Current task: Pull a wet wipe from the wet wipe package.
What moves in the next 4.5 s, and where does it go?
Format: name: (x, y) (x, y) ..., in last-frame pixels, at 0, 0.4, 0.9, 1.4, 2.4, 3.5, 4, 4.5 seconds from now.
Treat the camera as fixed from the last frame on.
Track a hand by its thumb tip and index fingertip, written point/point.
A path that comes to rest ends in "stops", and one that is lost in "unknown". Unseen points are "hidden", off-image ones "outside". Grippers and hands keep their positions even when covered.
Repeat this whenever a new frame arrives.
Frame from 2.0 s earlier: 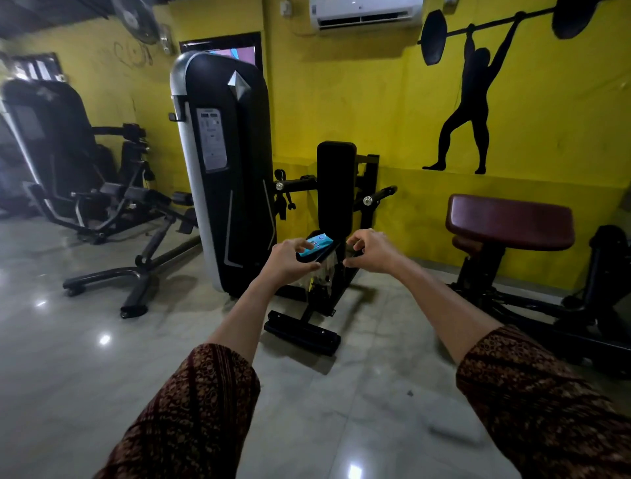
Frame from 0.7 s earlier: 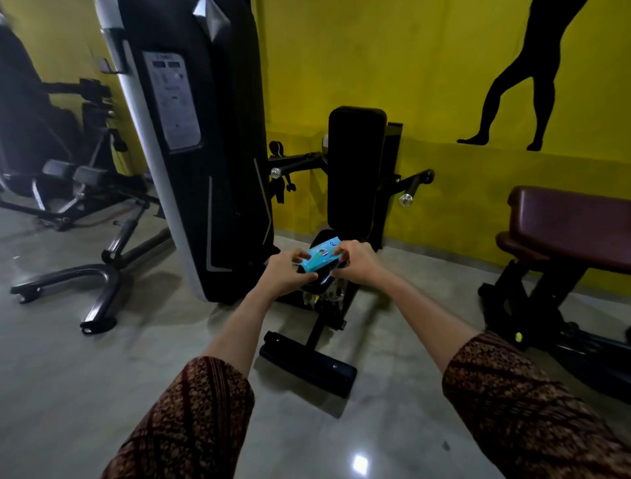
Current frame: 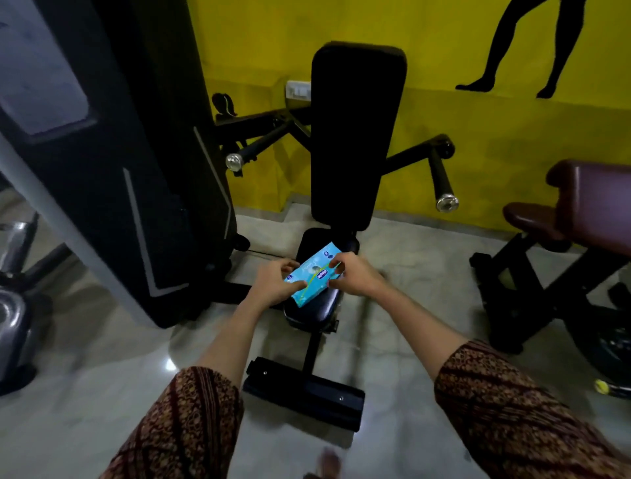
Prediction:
left hand: (303, 285)/(296, 268) (303, 261)/(298, 250) (300, 262)/(295, 254) (297, 264)/(291, 257) (296, 263)/(291, 256) (296, 261)/(291, 255) (297, 257)/(293, 252) (298, 253)/(294, 247)
right hand: (329, 285)/(331, 269) (320, 260)/(323, 252) (321, 265)/(321, 266) (316, 271)/(317, 271) (316, 283)/(318, 277) (323, 266)/(320, 264) (322, 263)/(319, 265) (324, 255)/(321, 252)

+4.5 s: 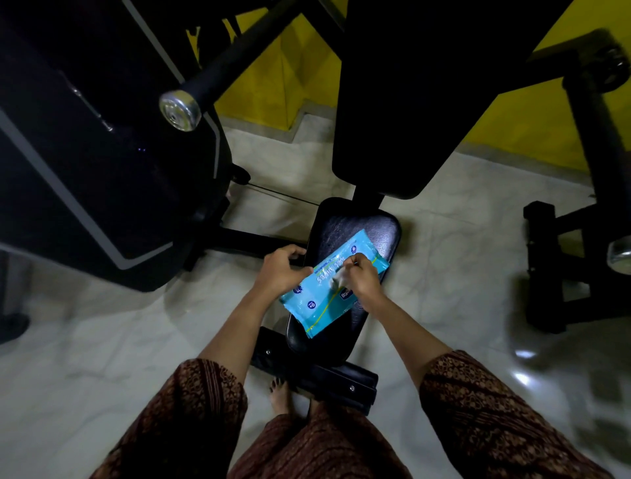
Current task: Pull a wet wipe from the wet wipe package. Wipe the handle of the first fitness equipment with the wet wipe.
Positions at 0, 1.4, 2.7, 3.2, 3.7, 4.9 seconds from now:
white wet wipe: (340, 276) (352, 229) outside outside outside outside
left hand: (309, 269)/(303, 253) (310, 230)/(302, 210) (555, 435)/(538, 368) outside outside outside
right hand: (350, 267)/(346, 267) (368, 203)/(366, 185) outside outside outside outside

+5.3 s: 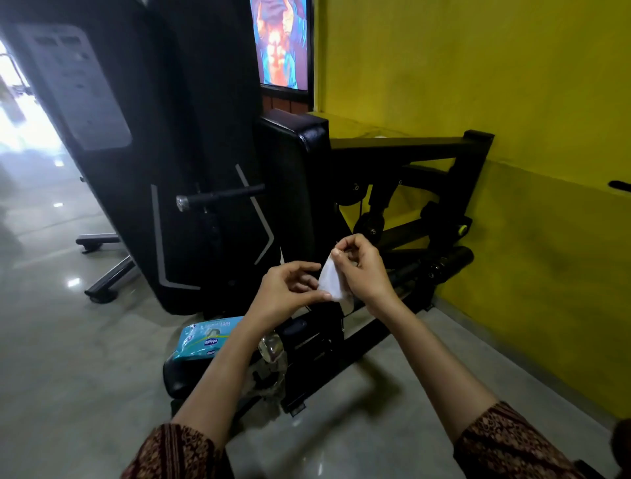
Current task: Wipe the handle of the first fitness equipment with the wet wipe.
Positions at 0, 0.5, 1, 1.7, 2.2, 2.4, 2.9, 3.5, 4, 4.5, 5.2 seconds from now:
white wet wipe: (332, 281) (333, 294) (318, 293) (316, 291) (318, 280) (319, 272) (328, 283) (328, 287) (328, 279) (331, 287) (333, 289)
left hand: (331, 299)/(323, 270) (323, 281)/(325, 286) (310, 265)/(316, 271) (305, 272)/(310, 282) (308, 271)/(305, 274) (296, 267)/(299, 268) (298, 274)/(303, 280) (307, 284)/(308, 261) (308, 298)/(306, 254) (308, 290)/(310, 279) (301, 279)/(304, 255)
right hand: (334, 249)/(336, 251) (336, 261)/(340, 261) (324, 283)/(326, 291) (327, 284)/(332, 266) (331, 277)/(330, 277) (344, 266)/(345, 268) (364, 253)/(353, 261) (335, 272)/(339, 263) (339, 280)/(343, 261) (335, 286)/(337, 266) (345, 277)/(331, 281)

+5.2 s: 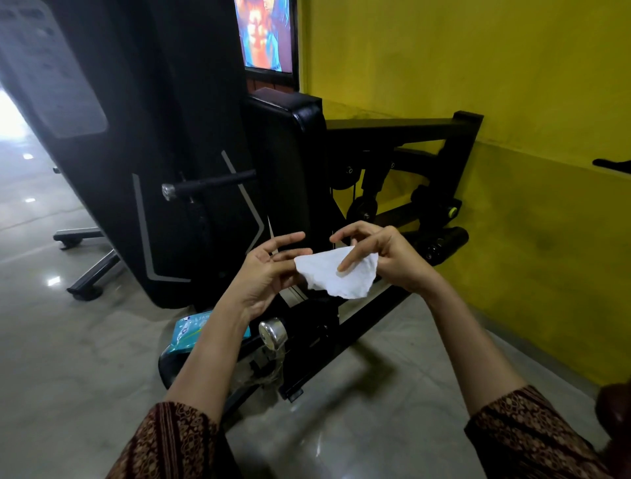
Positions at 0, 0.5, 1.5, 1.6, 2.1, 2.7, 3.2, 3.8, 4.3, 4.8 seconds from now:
white wet wipe: (337, 273) (335, 271) (326, 264) (326, 264) (338, 284) (331, 274) (341, 290) (330, 306) (287, 322) (295, 314)
left hand: (303, 264)/(305, 239) (293, 258)/(311, 260) (303, 292)/(304, 246) (302, 292)/(298, 243) (317, 277)/(323, 269) (322, 272)/(314, 253) (304, 279)/(302, 256) (289, 334)/(266, 306) (280, 333)/(265, 316) (283, 343)/(282, 325)
right hand: (348, 260)/(335, 265) (347, 264)/(333, 254) (346, 245)/(339, 249) (344, 242)/(338, 247) (332, 252)/(330, 249) (325, 259)/(319, 257) (328, 278)/(329, 278) (331, 293)/(324, 285) (308, 333)/(288, 308) (317, 321)/(291, 313)

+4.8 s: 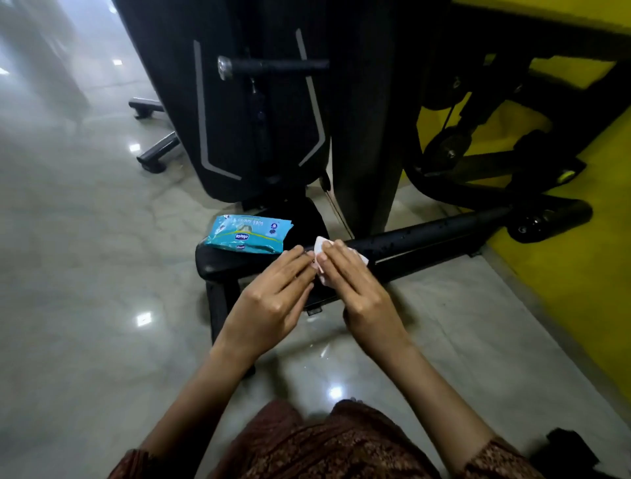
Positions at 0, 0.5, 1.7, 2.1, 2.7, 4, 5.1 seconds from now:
white wet wipe: (330, 255) (346, 252) (384, 235) (431, 219) (444, 226) (487, 205) (358, 243)
left hand: (308, 281)/(313, 261) (306, 280)/(307, 259) (355, 264)/(341, 241) (386, 255)/(375, 233) (421, 243)/(401, 221) (429, 243)/(409, 220) (320, 274)/(312, 255)
right hand: (354, 272)/(326, 251) (392, 258)/(354, 241) (419, 254)/(387, 226) (456, 247)/(429, 214) (463, 235)/(458, 212) (491, 214)/(483, 205) (381, 260)/(355, 240)

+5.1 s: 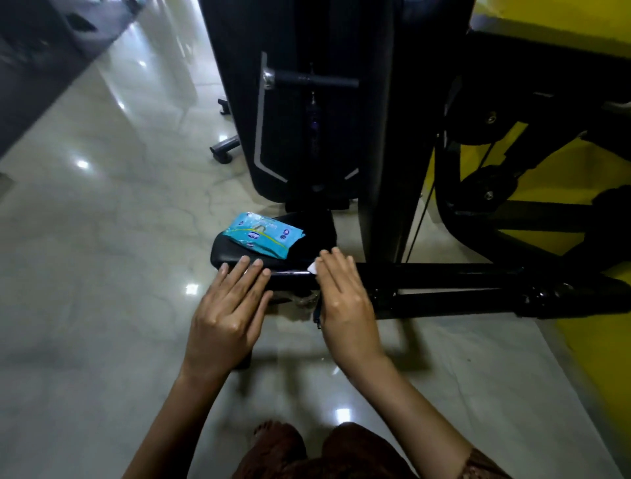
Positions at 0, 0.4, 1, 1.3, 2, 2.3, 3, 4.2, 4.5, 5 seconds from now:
white wet wipe: (314, 268) (278, 268) (298, 286) (264, 282) (319, 273) (312, 271) (453, 270) (451, 284) (467, 337) (468, 314)
left hand: (261, 288)/(260, 267) (241, 288)/(237, 266) (245, 289)/(235, 263) (245, 287)/(236, 262) (265, 283)/(257, 261) (289, 282)/(276, 259) (381, 282)/(364, 255) (401, 289)/(388, 258) (394, 288)/(386, 258) (393, 294)/(385, 260)
right hand: (330, 291)/(316, 264) (294, 282)/(284, 266) (332, 283)/(315, 261) (287, 289)/(266, 262) (346, 289)/(323, 258) (331, 279)/(317, 251) (485, 304)/(475, 263) (458, 320)/(451, 277) (473, 337)/(473, 323) (470, 303)/(471, 292)

